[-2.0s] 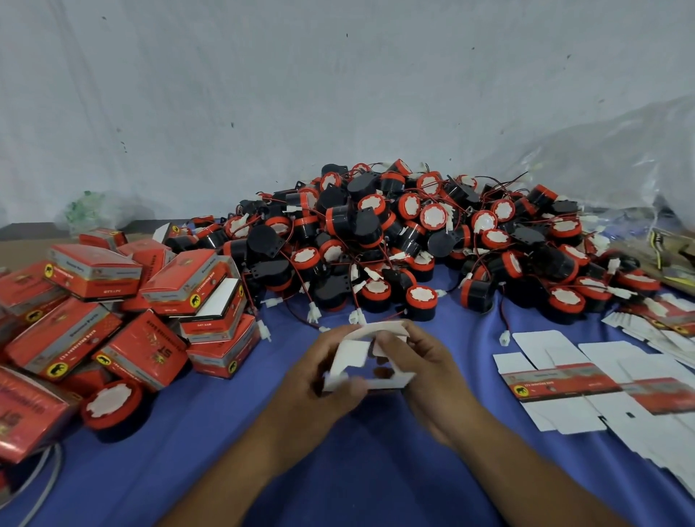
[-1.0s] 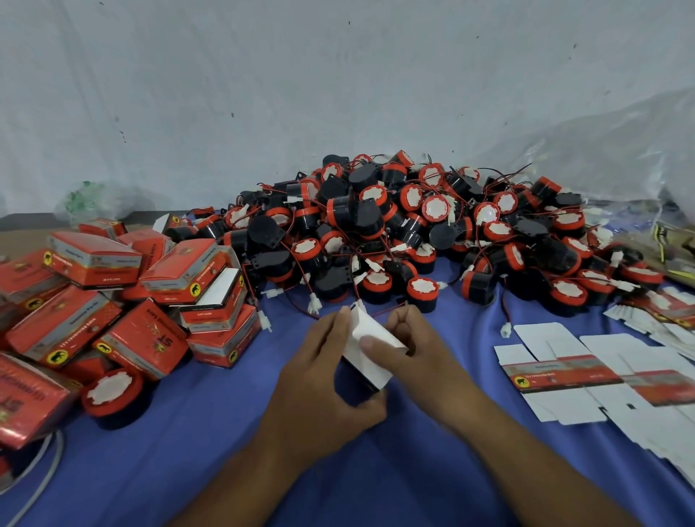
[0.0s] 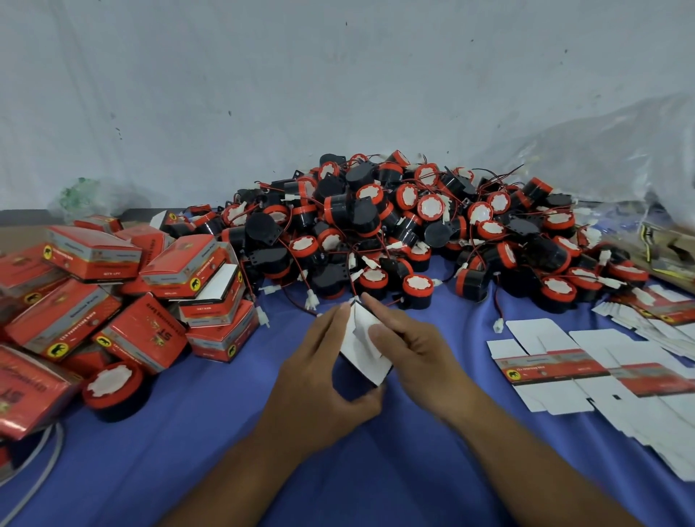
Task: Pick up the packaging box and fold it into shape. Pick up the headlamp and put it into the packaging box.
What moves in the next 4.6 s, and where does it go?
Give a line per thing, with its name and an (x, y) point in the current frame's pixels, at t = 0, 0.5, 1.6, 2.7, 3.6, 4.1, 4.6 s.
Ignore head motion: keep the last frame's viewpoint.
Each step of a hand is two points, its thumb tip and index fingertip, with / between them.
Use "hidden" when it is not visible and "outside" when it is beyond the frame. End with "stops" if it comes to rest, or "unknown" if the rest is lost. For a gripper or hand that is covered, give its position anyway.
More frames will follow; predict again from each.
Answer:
red and white packaging box: (365, 344) (364, 343) (353, 324) (349, 343) (341, 338) (347, 340) (348, 354)
red and black round headlamp: (417, 289) (417, 289) (417, 289) (449, 284) (350, 341) (357, 345) (355, 362)
left hand: (381, 381)/(355, 306) (383, 383)/(359, 304) (327, 370)/(326, 342) (341, 366)/(326, 337) (322, 347)/(337, 354) (335, 349)/(345, 363) (332, 367)/(338, 380)
right hand: (372, 328)/(362, 298) (364, 339)/(359, 300) (368, 368)/(382, 341) (443, 267)/(449, 277) (344, 343)/(342, 346) (349, 352)/(359, 361) (341, 328)/(344, 309)

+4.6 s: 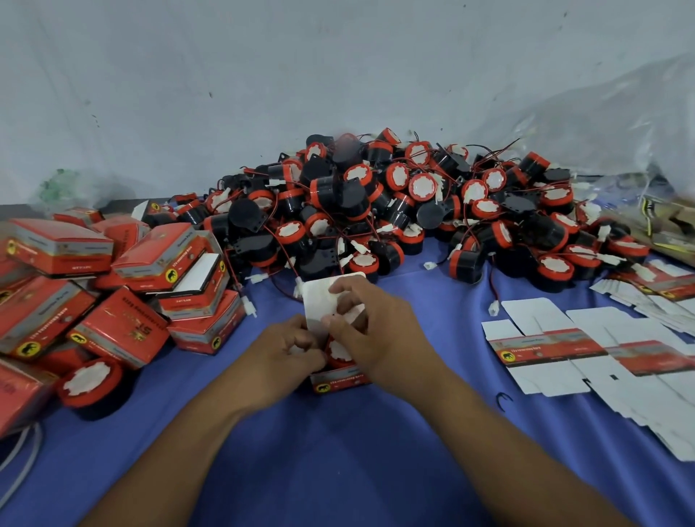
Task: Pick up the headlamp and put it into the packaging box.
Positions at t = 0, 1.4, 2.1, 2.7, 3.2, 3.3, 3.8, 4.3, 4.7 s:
red and white packaging box: (335, 342) (324, 312) (311, 317) (318, 334) (313, 345) (307, 345) (303, 356) (312, 348) (309, 342)
red and black round headlamp: (340, 351) (333, 312) (332, 319) (335, 322) hidden hidden hidden hidden hidden
left hand: (320, 356)/(325, 370) (322, 335)/(302, 308) (312, 330)/(310, 309) (308, 325)/(320, 319) (307, 334)/(321, 316) (307, 340)/(322, 312) (312, 329)/(324, 311) (311, 342)/(317, 310) (300, 313)/(315, 317)
right hand: (325, 316)/(329, 296) (325, 360)/(318, 344) (318, 357)/(314, 328) (361, 289)/(347, 306) (336, 332)/(319, 311) (330, 337)/(319, 312) (333, 324)/(321, 314) (322, 371)/(317, 304) (320, 366)/(322, 318)

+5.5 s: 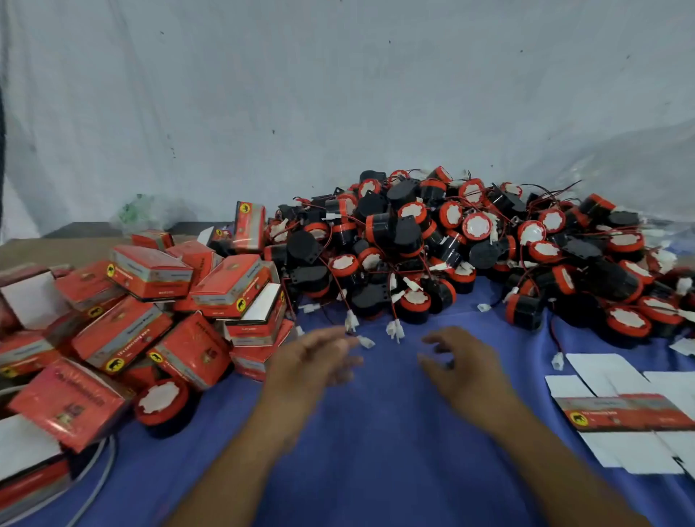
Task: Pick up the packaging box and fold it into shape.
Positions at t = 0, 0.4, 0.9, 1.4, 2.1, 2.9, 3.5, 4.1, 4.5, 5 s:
red and white packaging box: (622, 413) (610, 417) (585, 432) (437, 393) (386, 388) (369, 409) (449, 430) (456, 439) (380, 399) (444, 416)
left hand: (343, 342)/(344, 330) (368, 378)/(375, 366) (369, 379)/(374, 366) (391, 367)/(399, 344) (350, 331)/(387, 332) (348, 385)/(371, 356) (429, 425)/(408, 339) (475, 482)/(425, 334) (347, 365)/(357, 334) (423, 412)/(430, 363)
right hand: (419, 360)/(423, 339) (535, 368)/(579, 358) (530, 369)/(577, 348) (462, 322)/(467, 324) (377, 414)/(369, 332) (380, 365)/(391, 388) (439, 347)/(431, 352) (443, 334)/(423, 356) (378, 373)/(369, 352) (442, 319)/(433, 345)

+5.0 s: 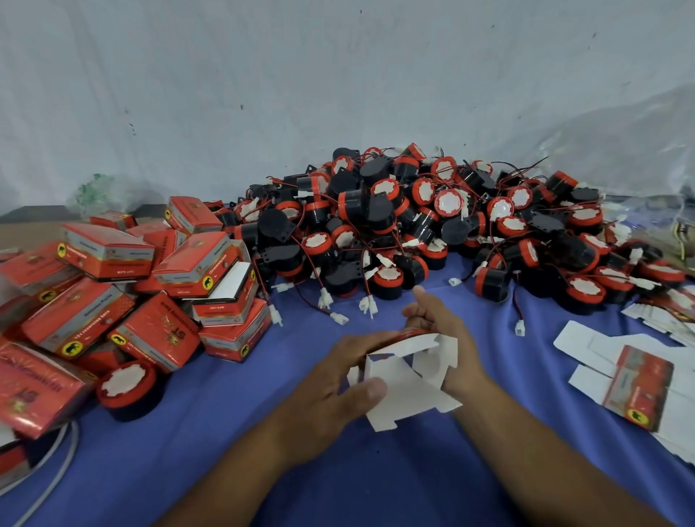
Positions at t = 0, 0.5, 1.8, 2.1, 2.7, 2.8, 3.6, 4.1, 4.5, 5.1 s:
red and white packaging box: (406, 375) (343, 357) (363, 331) (365, 341) (378, 340) (378, 340) (375, 344) (364, 342) (363, 341) (350, 341)
left hand: (390, 376)/(399, 331) (344, 334)/(351, 323) (378, 366)/(355, 307) (383, 374)/(366, 309) (384, 372)/(361, 307) (385, 376)/(362, 308) (380, 379)/(359, 305) (372, 391)/(346, 310) (377, 377)/(341, 295) (345, 361)/(343, 320)
right hand: (411, 290)/(403, 316) (360, 351)/(351, 320) (389, 295)/(369, 325) (367, 324)/(360, 318) (362, 329)/(354, 300) (362, 330)/(354, 301) (377, 315)/(365, 285) (355, 351)/(359, 289) (365, 372)/(366, 323) (370, 341)/(378, 324)

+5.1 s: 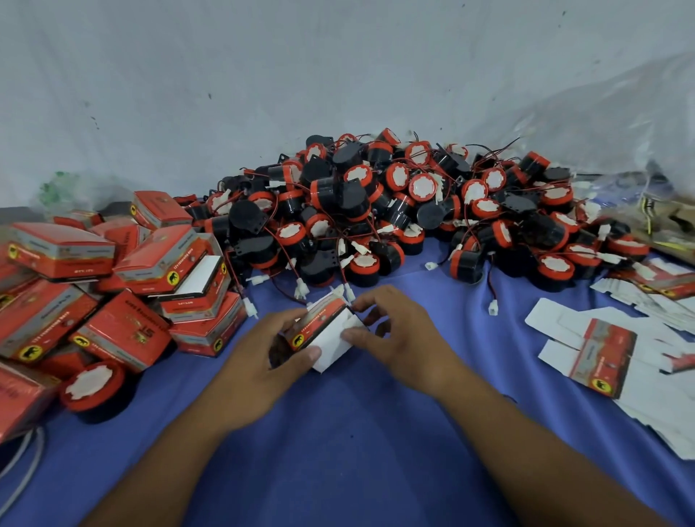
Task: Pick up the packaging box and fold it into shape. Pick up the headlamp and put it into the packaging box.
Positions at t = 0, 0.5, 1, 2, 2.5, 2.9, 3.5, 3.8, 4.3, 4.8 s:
red and white packaging box: (323, 329) (319, 329) (326, 327) (328, 322) (345, 332) (331, 323) (329, 329) (342, 340) stops
red and black round headlamp: (466, 266) (466, 266) (466, 266) (466, 266) (467, 256) (422, 265) (332, 341) (334, 344) (336, 344) (341, 348)
left hand: (318, 350)/(315, 309) (316, 346)/(319, 317) (317, 353)/(325, 317) (326, 350)/(314, 312) (325, 355)/(322, 345) (333, 364)/(320, 361) (346, 371)/(339, 315) (334, 368)/(335, 333) (339, 369)/(337, 336) (344, 377)/(341, 344)
right hand: (343, 328)/(350, 310) (343, 323)/(358, 326) (347, 333)/(342, 288) (350, 341)/(349, 304) (457, 266)/(468, 254) (409, 257)/(431, 246) (328, 344)/(328, 335) (387, 292)/(371, 278) (371, 315)/(354, 302) (376, 333)/(385, 354)

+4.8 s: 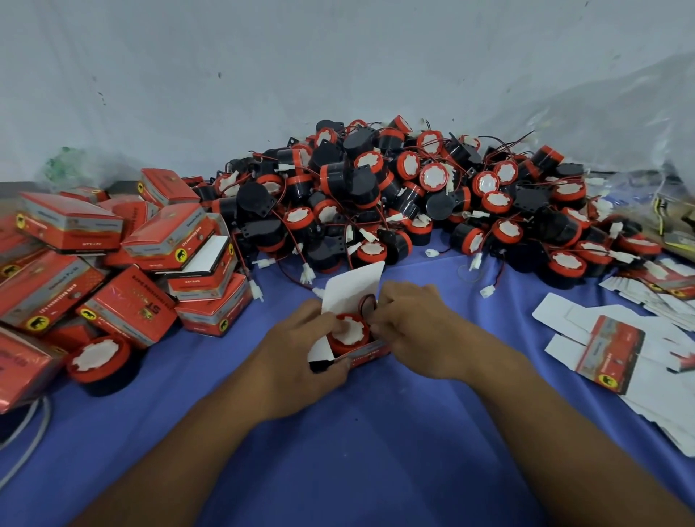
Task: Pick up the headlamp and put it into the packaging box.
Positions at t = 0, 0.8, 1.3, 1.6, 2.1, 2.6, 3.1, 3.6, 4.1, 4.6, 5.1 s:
red and black round headlamp: (349, 331) (354, 334) (350, 315) (350, 315) (350, 315) hidden hidden hidden hidden hidden hidden
left hand: (350, 361)/(347, 329) (353, 359)/(352, 325) (346, 328)/(312, 268) (344, 331)/(346, 320) (333, 323)/(343, 320) (329, 324)/(339, 316) (332, 328)/(335, 322) (341, 328)/(337, 273) (347, 341)/(346, 305) (331, 326)/(344, 302) (331, 335)/(339, 299)
right hand: (382, 319)/(391, 341) (370, 313)/(360, 310) (379, 309)/(372, 307) (362, 290)/(387, 272) (362, 306)/(351, 304) (357, 308)/(364, 301) (350, 307)/(361, 301) (367, 306)/(377, 281) (363, 327)/(352, 301) (360, 320)/(349, 301) (355, 328)/(342, 296)

